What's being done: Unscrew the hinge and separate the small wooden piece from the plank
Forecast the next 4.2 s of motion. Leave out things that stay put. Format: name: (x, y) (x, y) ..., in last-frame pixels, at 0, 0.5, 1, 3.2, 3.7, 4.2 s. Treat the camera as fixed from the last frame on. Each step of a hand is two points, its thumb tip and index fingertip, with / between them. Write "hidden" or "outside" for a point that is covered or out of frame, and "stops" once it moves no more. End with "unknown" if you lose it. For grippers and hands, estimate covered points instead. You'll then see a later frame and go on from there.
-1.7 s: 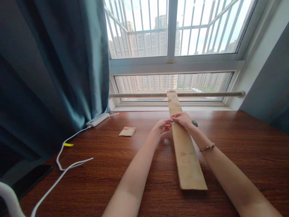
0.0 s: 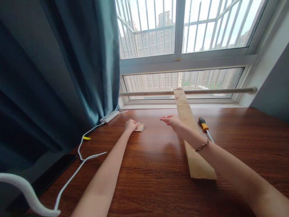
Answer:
black and yellow screwdriver: (205, 128) (205, 128) (205, 128) (148, 129) stops
left hand: (140, 124)/(137, 125) (139, 125)/(137, 124) (147, 129)/(147, 124) (149, 129)/(145, 128) stops
right hand: (159, 119)/(161, 120) (142, 120)/(143, 120) (154, 115)/(156, 121) unknown

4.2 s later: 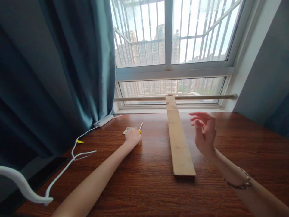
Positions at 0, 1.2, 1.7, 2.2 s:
long wooden plank: (177, 135) hidden (121, 124) hidden
right hand: (195, 122)/(195, 115) (173, 137)/(170, 141) (170, 141)/(168, 146) (171, 139)/(170, 148)

